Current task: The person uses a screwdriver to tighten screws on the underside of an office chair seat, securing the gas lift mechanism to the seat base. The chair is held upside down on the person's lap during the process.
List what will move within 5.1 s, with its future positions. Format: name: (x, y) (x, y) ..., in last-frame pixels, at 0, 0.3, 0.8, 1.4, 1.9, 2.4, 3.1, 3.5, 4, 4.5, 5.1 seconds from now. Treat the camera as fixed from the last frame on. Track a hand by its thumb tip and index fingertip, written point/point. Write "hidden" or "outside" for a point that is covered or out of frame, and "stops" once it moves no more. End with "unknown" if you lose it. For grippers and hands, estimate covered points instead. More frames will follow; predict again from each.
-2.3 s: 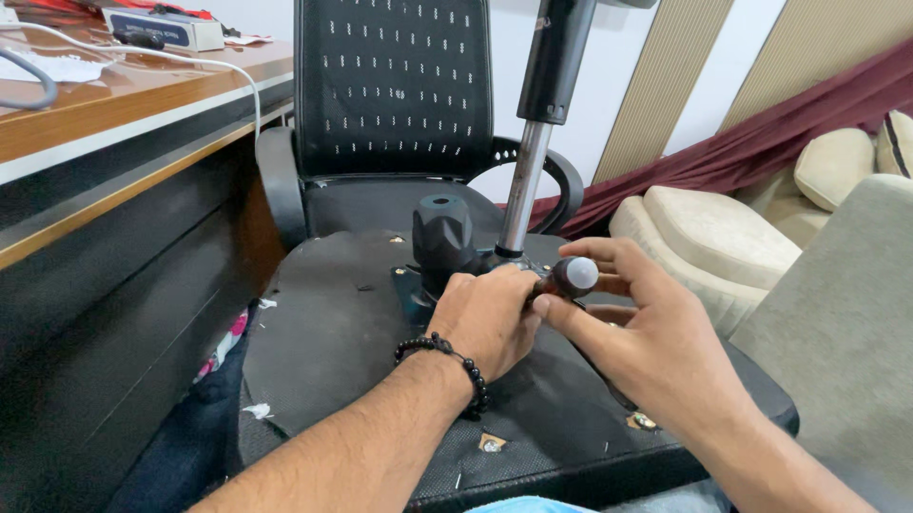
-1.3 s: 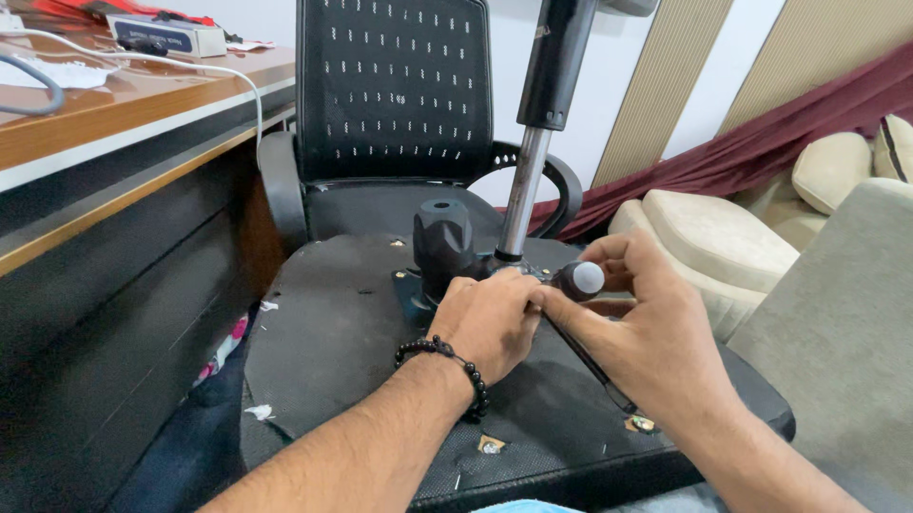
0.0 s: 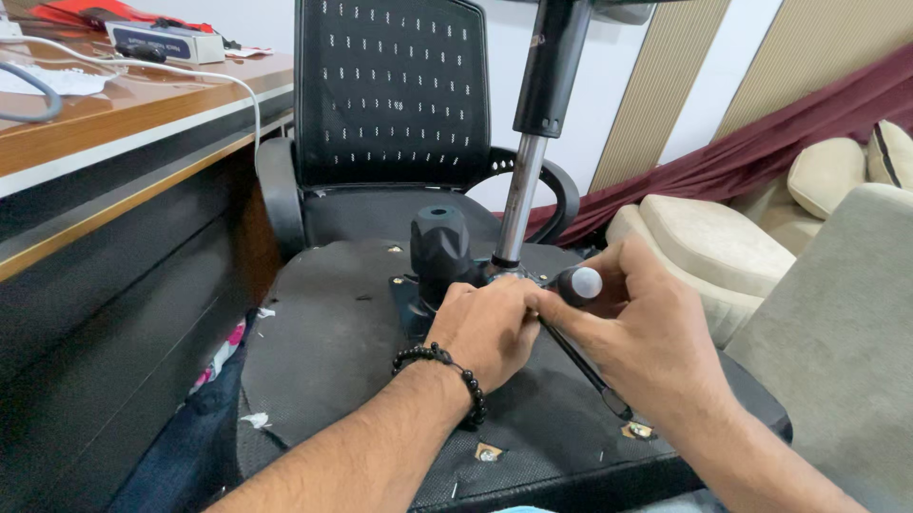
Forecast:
red and black screwdriver: (573, 288) (564, 288) (559, 288) (553, 291) (581, 292) (563, 288) (545, 291) (537, 293) (565, 287) (576, 286) (566, 286)
left hand: (535, 317)/(543, 314) (534, 312)/(538, 309) (536, 313)/(535, 307) (538, 312)/(537, 308) (531, 315)/(532, 313) (534, 312)/(532, 311) (525, 312)/(535, 308) (530, 321)/(539, 301) (529, 310)/(539, 292) (528, 313)/(532, 305) (523, 305)/(535, 301)
right hand: (554, 305)/(591, 297) (537, 310)/(543, 258) (532, 308)/(539, 262) (541, 320)/(535, 270) (541, 306)/(582, 294) (530, 290)/(562, 280) (524, 315)/(530, 263) (518, 322)/(521, 264) (520, 291)/(541, 238) (530, 291)/(562, 282) (526, 300)/(541, 248)

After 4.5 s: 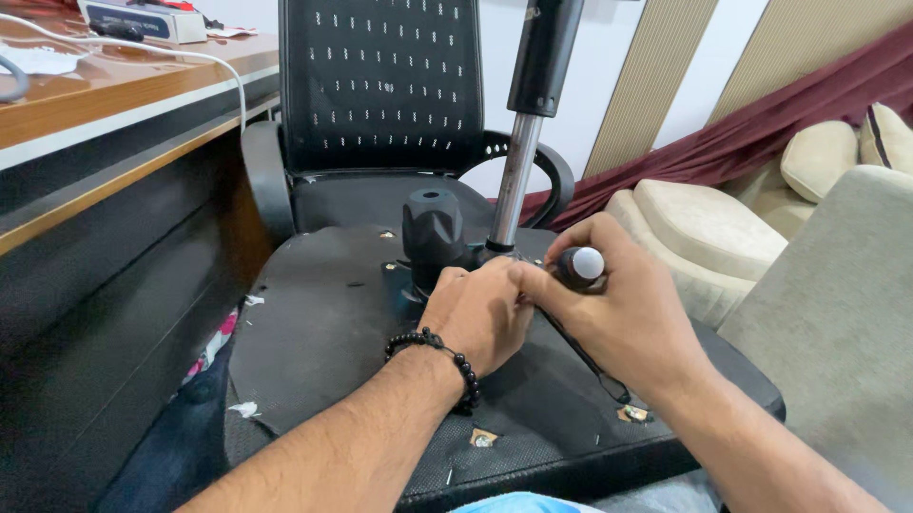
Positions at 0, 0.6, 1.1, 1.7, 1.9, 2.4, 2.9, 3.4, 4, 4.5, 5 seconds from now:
left hand: (524, 298)/(528, 290) (518, 290)/(531, 286) (520, 299)/(524, 298) (530, 305)/(537, 298) (544, 318)/(542, 299) (550, 302)/(549, 295) (562, 299)/(562, 268) (560, 302)/(546, 282) (559, 300)/(539, 281) stops
right hand: (526, 276)/(559, 266) (522, 284)/(538, 231) (523, 286)/(529, 252) (553, 261)/(560, 250) (547, 254)/(541, 271) (545, 280)/(554, 265) (541, 243)/(539, 275) (594, 240)/(562, 265) (590, 280)/(562, 257) (568, 281)/(582, 262) (551, 279)/(571, 244)

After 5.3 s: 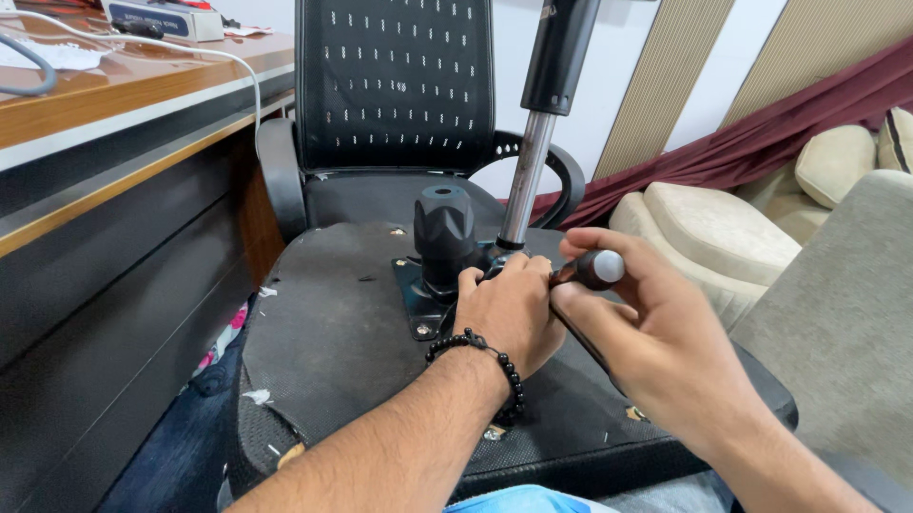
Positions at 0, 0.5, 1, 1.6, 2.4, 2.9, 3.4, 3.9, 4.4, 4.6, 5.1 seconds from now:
right hand: (562, 290)/(566, 239) (553, 264)/(593, 262) (566, 292)/(602, 285) (566, 299)/(571, 253) (572, 299)/(597, 278) (577, 299)/(569, 251) (553, 283)/(610, 294) (561, 284)/(596, 276) (571, 274)/(611, 284) (544, 270)/(572, 215) (543, 249)/(597, 254)

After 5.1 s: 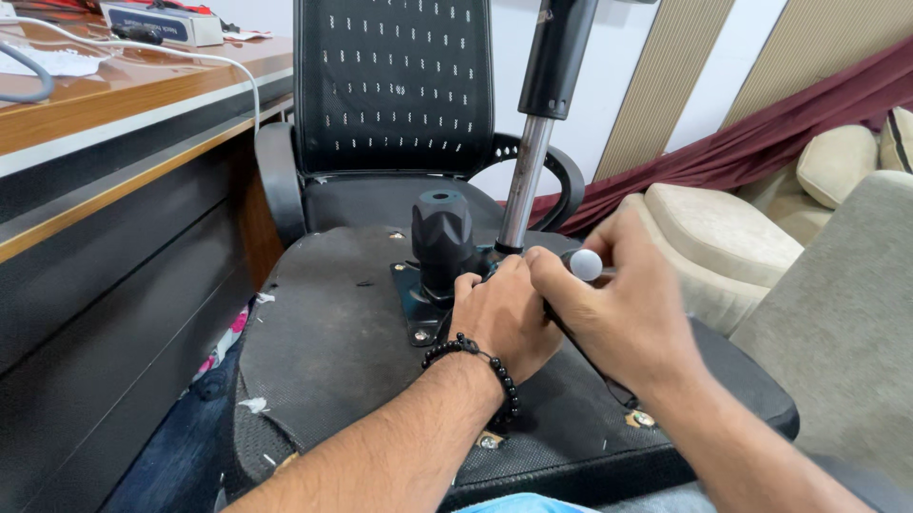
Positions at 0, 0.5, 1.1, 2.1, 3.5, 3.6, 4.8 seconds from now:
red and black screwdriver: (576, 268) (576, 271) (595, 273) (589, 270) (566, 259) (557, 280) (558, 290)
left hand: (555, 301)/(549, 284) (549, 306)/(554, 290) (549, 310)/(548, 294) (545, 307)/(546, 287) (442, 311)/(441, 281) (463, 317)/(459, 286) (512, 307)/(514, 305)
right hand: (539, 250)/(593, 255) (555, 291)/(538, 266) (535, 247)/(580, 269) (554, 280)/(592, 283) (551, 272)/(566, 244) (537, 293)/(549, 260) (580, 289)/(611, 298)

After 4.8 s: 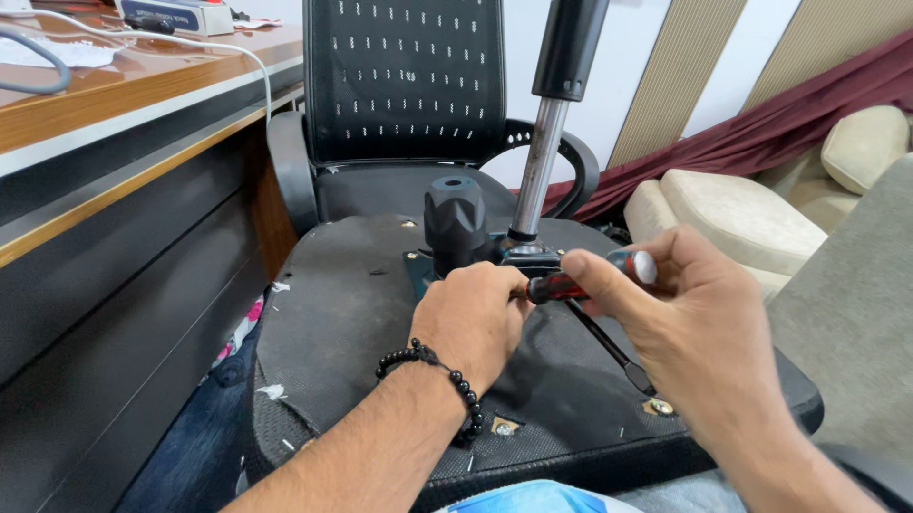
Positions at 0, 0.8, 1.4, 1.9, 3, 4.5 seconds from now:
left hand: (527, 299)/(528, 297) (524, 294)/(526, 291) (521, 300)/(518, 309) (523, 304)/(525, 292) (522, 299)/(522, 308) (544, 306)/(537, 315)
right hand: (596, 281)/(627, 290) (596, 276)/(590, 223) (583, 291)/(587, 258) (587, 322)/(610, 309) (581, 299)/(594, 253) (608, 290)/(613, 274)

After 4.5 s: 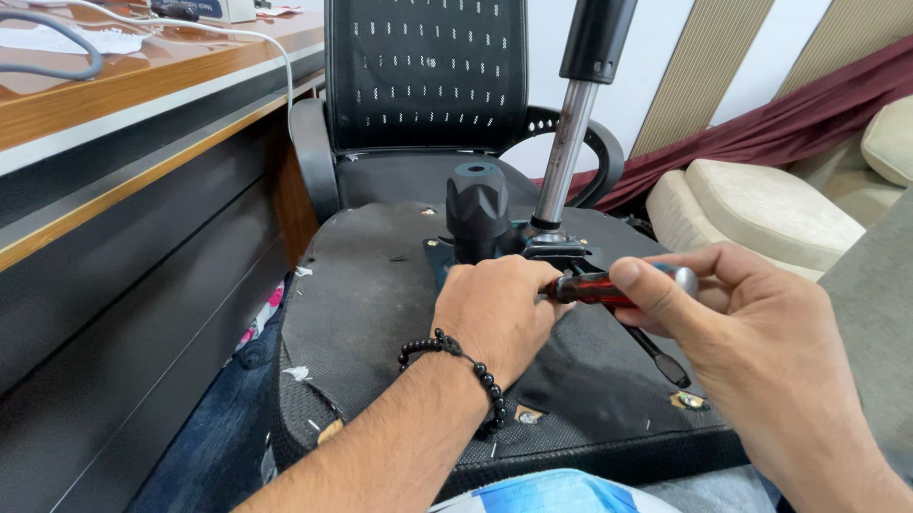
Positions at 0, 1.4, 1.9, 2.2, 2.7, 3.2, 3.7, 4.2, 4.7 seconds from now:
red and black screwdriver: (599, 289) (606, 269) (610, 278) (612, 276) (609, 279) (615, 271) (617, 276) (611, 275) (609, 284)
right hand: (635, 280)/(640, 264) (652, 296)/(672, 277) (668, 286)/(676, 269) (654, 270)/(652, 234) (672, 263)/(662, 244) (680, 268)/(655, 227) (675, 257)/(693, 206) (685, 274)/(694, 267) (676, 277)/(686, 282)

